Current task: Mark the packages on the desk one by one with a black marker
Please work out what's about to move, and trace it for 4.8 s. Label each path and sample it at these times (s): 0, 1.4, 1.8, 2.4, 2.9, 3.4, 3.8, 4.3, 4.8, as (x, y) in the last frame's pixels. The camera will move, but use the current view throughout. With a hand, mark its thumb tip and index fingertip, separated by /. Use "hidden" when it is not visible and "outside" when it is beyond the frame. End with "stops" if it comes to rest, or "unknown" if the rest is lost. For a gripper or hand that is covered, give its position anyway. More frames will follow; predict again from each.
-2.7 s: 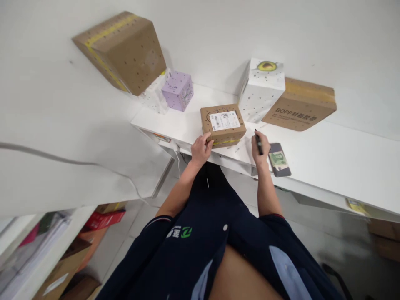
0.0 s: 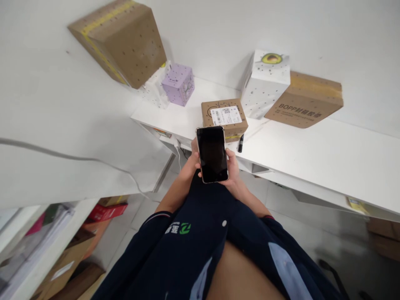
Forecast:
small cardboard box with white shipping label: (225, 119) (225, 119) (224, 121) (214, 103) (224, 87) (236, 84) stops
smartphone: (212, 154) (220, 145) (258, 147) (276, 150) stops
right hand: (222, 147)/(205, 150) (230, 139)/(210, 138) (261, 144)/(257, 138) (269, 149)/(278, 146) (234, 144)/(239, 137) stops

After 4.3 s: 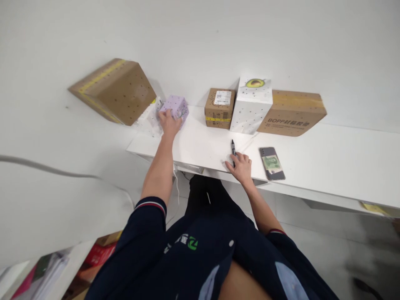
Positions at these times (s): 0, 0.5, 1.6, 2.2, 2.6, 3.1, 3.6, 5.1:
small purple patterned box: (174, 111) (176, 113) (208, 148) (205, 152) (205, 150) (205, 150) (204, 153) (207, 145)
left hand: (183, 118)/(172, 110) (182, 121)/(171, 112) (208, 168)/(193, 149) (207, 163)/(188, 141) (207, 165)/(183, 144) (208, 164)/(184, 144) (207, 168)/(202, 155) (207, 158)/(190, 141)
right hand: (227, 162)/(230, 156) (229, 160)/(232, 155) (240, 160)/(240, 152) (238, 159)/(241, 152) (237, 160)/(239, 153) (237, 159)/(237, 156) stops

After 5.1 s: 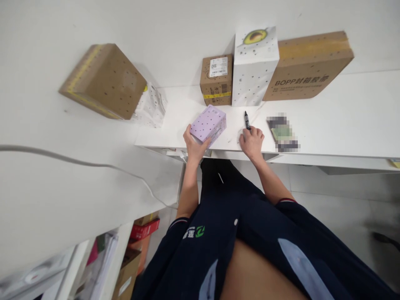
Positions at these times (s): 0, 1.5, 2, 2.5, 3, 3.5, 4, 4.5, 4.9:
black marker: (248, 122) (251, 119) (260, 118) (231, 110) (216, 122) (214, 124) (213, 124) (234, 119) (237, 128)
small purple patterned box: (208, 125) (214, 137) (212, 137) (213, 134) stops
left hand: (211, 139)/(190, 124) (206, 150)/(203, 151) (216, 156)/(211, 149) (233, 149)/(226, 132) (232, 147)/(228, 141) (234, 147)/(226, 144) (232, 146)/(227, 144) (232, 147)/(225, 138) (233, 147)/(225, 139)
right hand: (242, 135)/(242, 132) (253, 132)/(248, 126) (255, 122)/(259, 114) (225, 106)/(225, 106) (208, 122)/(210, 125) (206, 125)/(207, 127) (206, 124)/(208, 127) (228, 113)/(226, 113) (239, 130)/(235, 122)

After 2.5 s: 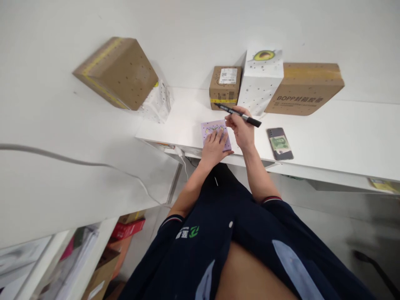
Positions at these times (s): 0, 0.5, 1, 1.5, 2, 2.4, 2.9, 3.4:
black marker: (238, 114) (223, 123) (220, 125) (220, 125) (239, 123) (239, 133) (233, 133) (233, 133)
left hand: (233, 152)/(229, 135) (233, 150)/(229, 144) (234, 150)/(228, 147) (233, 149)/(228, 147) (233, 150)/(227, 141) stops
right hand: (233, 110)/(232, 110) (214, 123)/(215, 127) (212, 125)/(212, 128) (212, 125)/(212, 128) (234, 117)/(231, 118) (241, 135)/(237, 128) (263, 141)/(272, 131) (269, 143)/(283, 135)

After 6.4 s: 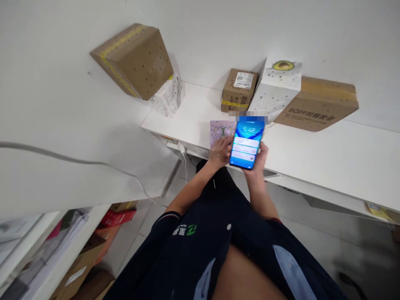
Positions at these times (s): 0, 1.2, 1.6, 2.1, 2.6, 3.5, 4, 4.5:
smartphone: (247, 142) (277, 151) stops
small purple patterned box: (223, 135) (199, 102) (214, 89) stops
dotted cardboard box with yellow tape: (135, 62) (135, 62) (135, 62) (135, 62) (148, 62) (212, 125) (212, 125) (212, 129)
left hand: (237, 150)/(239, 143) (206, 116)/(204, 106) (217, 95)/(216, 89) (120, 47)/(74, 31) (142, 69)/(120, 51) (216, 152)/(192, 131) (217, 150)/(194, 130) (192, 141)/(181, 133)
right hand: (259, 139)/(238, 136) (228, 149)/(231, 142) (228, 147)/(231, 142) (228, 148)/(231, 142) (228, 148)/(231, 142) (230, 147)/(234, 140) stops

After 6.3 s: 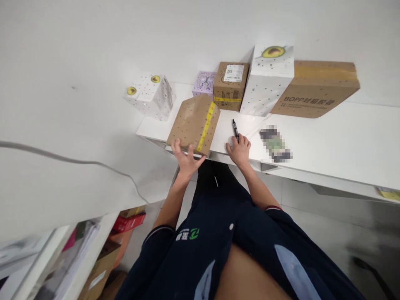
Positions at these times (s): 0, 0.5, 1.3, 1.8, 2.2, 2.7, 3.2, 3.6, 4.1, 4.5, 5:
black marker: (236, 131) (236, 131) (236, 131) (239, 130) (241, 130) (250, 129) (235, 123) (228, 119) (224, 125) (222, 126) (220, 126)
dotted cardboard box with yellow tape: (194, 125) (190, 132) (195, 135) (190, 131) (190, 131) (207, 136) (206, 131) (212, 133) stops
left hand: (206, 157)/(193, 144) (199, 162)/(169, 152) (175, 156)/(178, 153) (169, 153)/(182, 152) (169, 154)/(184, 151) (193, 154)/(198, 154) (201, 157)/(197, 154) (196, 147)/(195, 146) (216, 147)/(209, 139) (214, 140)/(207, 134) (209, 140)/(204, 132)
right hand: (228, 144)/(232, 138) (228, 144)/(232, 138) (228, 144)/(232, 138) (238, 142)/(236, 136) (242, 140)/(239, 136) (245, 134)/(251, 125) (242, 118)/(232, 118) (226, 116)/(224, 116) (214, 122)/(216, 124) (213, 125)/(213, 125) (212, 125)/(212, 126)

